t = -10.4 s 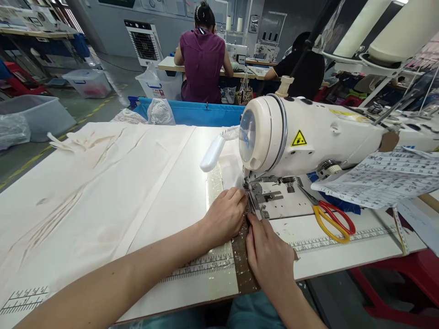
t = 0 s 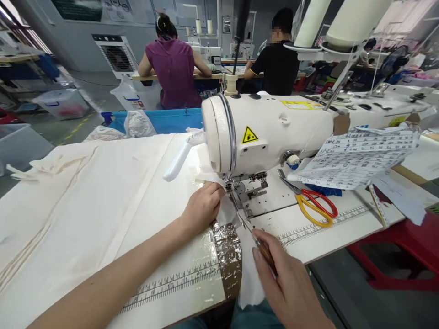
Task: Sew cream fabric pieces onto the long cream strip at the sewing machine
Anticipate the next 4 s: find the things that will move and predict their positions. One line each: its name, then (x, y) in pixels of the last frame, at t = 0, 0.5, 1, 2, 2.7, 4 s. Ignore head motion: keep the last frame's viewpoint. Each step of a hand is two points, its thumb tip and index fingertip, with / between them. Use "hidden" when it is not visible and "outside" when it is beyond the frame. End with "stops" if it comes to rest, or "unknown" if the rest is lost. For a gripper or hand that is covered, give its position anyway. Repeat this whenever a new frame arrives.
sheer cream fabric piece: (246, 251) (233, 234) stops
right hand: (258, 255)/(249, 236) (247, 223)/(239, 212) (246, 221)/(237, 211) (246, 220)/(238, 210) (245, 223)/(238, 212) (244, 220)/(237, 208)

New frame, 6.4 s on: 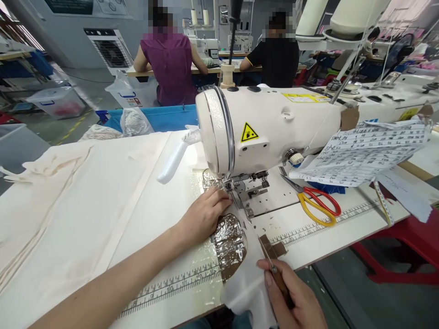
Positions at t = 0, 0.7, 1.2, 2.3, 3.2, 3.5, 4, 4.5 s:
wooden-handled awl: (274, 271) (257, 245) (249, 235) (250, 227) (237, 210) (237, 210) (237, 209) hidden
sheer cream fabric piece: (248, 272) (238, 257) (232, 249) (229, 236) (226, 230) stops
long cream strip: (253, 234) (246, 223) (250, 227) stops
left hand: (219, 203)/(234, 202) (220, 204)/(232, 197) (222, 208)/(231, 201) (226, 191)/(225, 197) (226, 190)/(226, 196) (227, 191)/(227, 196) (227, 191)/(226, 195) (223, 192)/(223, 194)
right hand: (267, 270)/(257, 262) (258, 249)/(245, 237) (253, 240)/(242, 229) (250, 232)/(245, 217) (246, 221)/(239, 209) stops

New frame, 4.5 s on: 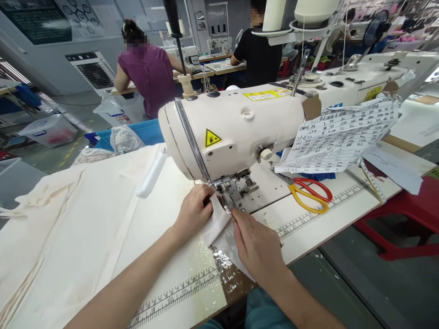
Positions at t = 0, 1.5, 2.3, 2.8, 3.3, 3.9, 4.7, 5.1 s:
wooden-handled awl: hidden (268, 273) (255, 254) (247, 250) (237, 235) (241, 244) (272, 249) (271, 248)
sheer cream fabric piece: (221, 232) (237, 257) (237, 252) (236, 248) (227, 233) (220, 220) (206, 196) (204, 192)
long cream strip: (241, 227) (241, 227) (241, 227) (241, 227) (241, 227) (232, 224) (248, 249) (248, 249)
left hand: (213, 196)/(215, 197) (218, 220)/(226, 203) (224, 223)/(227, 202) (226, 230)/(230, 209) (219, 217)/(224, 200) (226, 223)/(228, 205) (228, 229)/(229, 208) (230, 231)/(230, 209)
right hand: (238, 221)/(230, 210) (279, 282)/(259, 263) (265, 261)/(250, 245) (258, 255)/(242, 242) (247, 240)/(234, 230) (250, 251)/(235, 237) (264, 250)/(255, 237) (264, 249)/(255, 236)

